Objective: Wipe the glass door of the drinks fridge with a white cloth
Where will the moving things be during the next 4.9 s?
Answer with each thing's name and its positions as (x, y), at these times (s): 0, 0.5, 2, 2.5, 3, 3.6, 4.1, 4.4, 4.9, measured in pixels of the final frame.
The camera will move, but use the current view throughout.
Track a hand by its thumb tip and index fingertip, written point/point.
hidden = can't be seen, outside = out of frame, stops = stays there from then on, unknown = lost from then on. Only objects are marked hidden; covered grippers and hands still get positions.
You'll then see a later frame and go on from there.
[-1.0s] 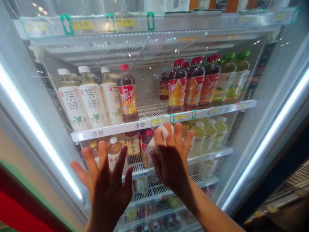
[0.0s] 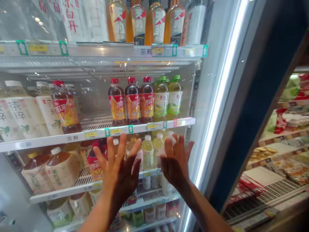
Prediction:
white cloth: (170, 147) (182, 132) (103, 196) hidden hidden outside (102, 223) (124, 231) (169, 217)
left hand: (137, 157)/(140, 140) (131, 164)/(135, 149) (72, 210)/(65, 207) outside outside outside outside outside (132, 229)/(134, 218)
right hand: (163, 150)/(168, 135) (173, 144)/(183, 129) (104, 203)/(89, 199) unknown

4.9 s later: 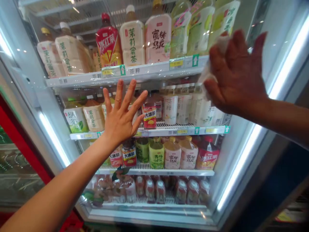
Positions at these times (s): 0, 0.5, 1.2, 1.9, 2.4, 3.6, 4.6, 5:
white cloth: (213, 68) (138, 113) (84, 121) (151, 97) (193, 93) (84, 65) (160, 140) (164, 150)
left hand: (143, 119)/(146, 96) (107, 116)/(105, 95) (76, 127)/(61, 110) (115, 118)/(110, 97) (133, 109)/(135, 83) (71, 98)/(53, 73) (132, 140)/(128, 124) (137, 150)/(133, 136)
right hand: (196, 97)/(190, 72) (146, 115)/(130, 101) (90, 134)/(74, 112) (150, 117)/(140, 84) (192, 110)/(184, 75) (86, 92)/(68, 64) (147, 139)/(160, 114) (153, 147)/(164, 130)

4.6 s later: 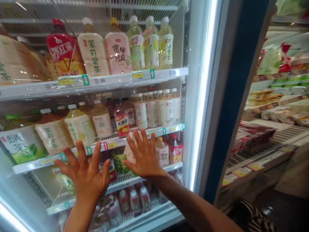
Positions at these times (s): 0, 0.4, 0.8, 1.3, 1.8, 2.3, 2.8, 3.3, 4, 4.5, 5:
white cloth: (132, 148) (138, 157) (115, 165) (103, 144) (154, 144) (169, 142) (88, 119) (11, 116) outside (56, 136) (120, 68)
left hand: (105, 155)/(96, 139) (112, 165)/(104, 151) (90, 175)/(79, 163) (77, 184)/(59, 173) (131, 165)/(129, 149) (127, 160)/(127, 144) (43, 174)/(24, 154) outside outside (19, 159)/outside (88, 100)/(83, 62)
right hand: (120, 151)/(129, 122) (128, 156)/(136, 138) (112, 166)/(107, 153) (102, 162)/(94, 148) (151, 151)/(154, 138) (163, 141)/(164, 128) (93, 137)/(73, 122) (25, 146)/outside (2, 134)/outside (68, 131)/(37, 121) (119, 90)/(100, 62)

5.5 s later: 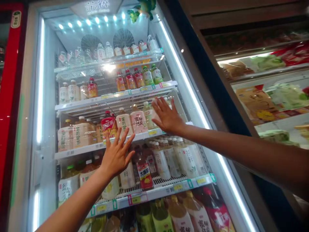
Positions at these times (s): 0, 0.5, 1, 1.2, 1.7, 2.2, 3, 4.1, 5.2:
white cloth: (158, 113) (121, 150) (102, 113) (95, 143) (104, 125) (115, 167) (113, 173) (110, 188) (115, 175)
left hand: (134, 152)/(135, 135) (101, 154)/(100, 138) (94, 161)/(93, 147) stops
right hand: (152, 126)/(148, 109) (119, 152)/(109, 131) (94, 131)/(96, 110) (90, 148)/(84, 127) (99, 146)/(97, 125) (110, 183)/(101, 152) (109, 194)/(102, 165) (117, 201)/(104, 187) (119, 201)/(108, 187)

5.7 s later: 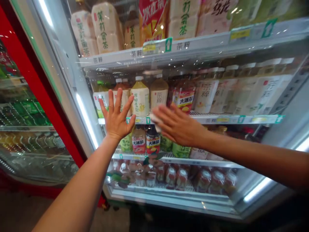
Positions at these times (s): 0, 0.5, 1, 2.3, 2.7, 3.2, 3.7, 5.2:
white cloth: (157, 121) (150, 147) (157, 91) (149, 101) (157, 53) outside (255, 13) hidden
left hand: (135, 116)/(132, 97) (136, 115)/(133, 97) (136, 115)/(132, 97) (131, 116)/(130, 98) (130, 115)/(129, 98) (132, 109)/(133, 86) (186, 59)/outside unknown
right hand: (164, 129)/(155, 114) (163, 152)/(145, 150) (158, 123)/(147, 106) (159, 102)/(141, 89) (161, 73)/(145, 49) (190, 46)/(180, 11) (240, 29)/outside unknown

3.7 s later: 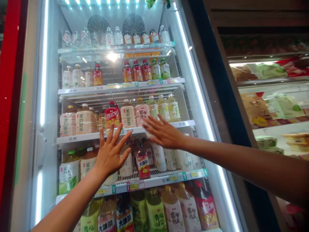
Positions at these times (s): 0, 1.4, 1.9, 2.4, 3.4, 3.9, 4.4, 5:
white cloth: (150, 131) (111, 71) (79, 44) (61, 23) (42, 24) hidden hidden hidden
left hand: (128, 147)/(131, 131) (95, 76)/(95, 55) (65, 44)/(67, 27) (53, 46)/(52, 26) (55, 20)/(43, 4) (90, 24)/(78, 5) (127, 32)/(128, 13) (136, 21)/(134, 8)
right hand: (150, 133)/(143, 119) (114, 83)/(104, 60) (80, 48)/(72, 39) (57, 33)/(54, 22) (61, 52)/(50, 27) (141, 26)/(141, 8) (139, 23)/(139, 9) (143, 19)/(140, 8)

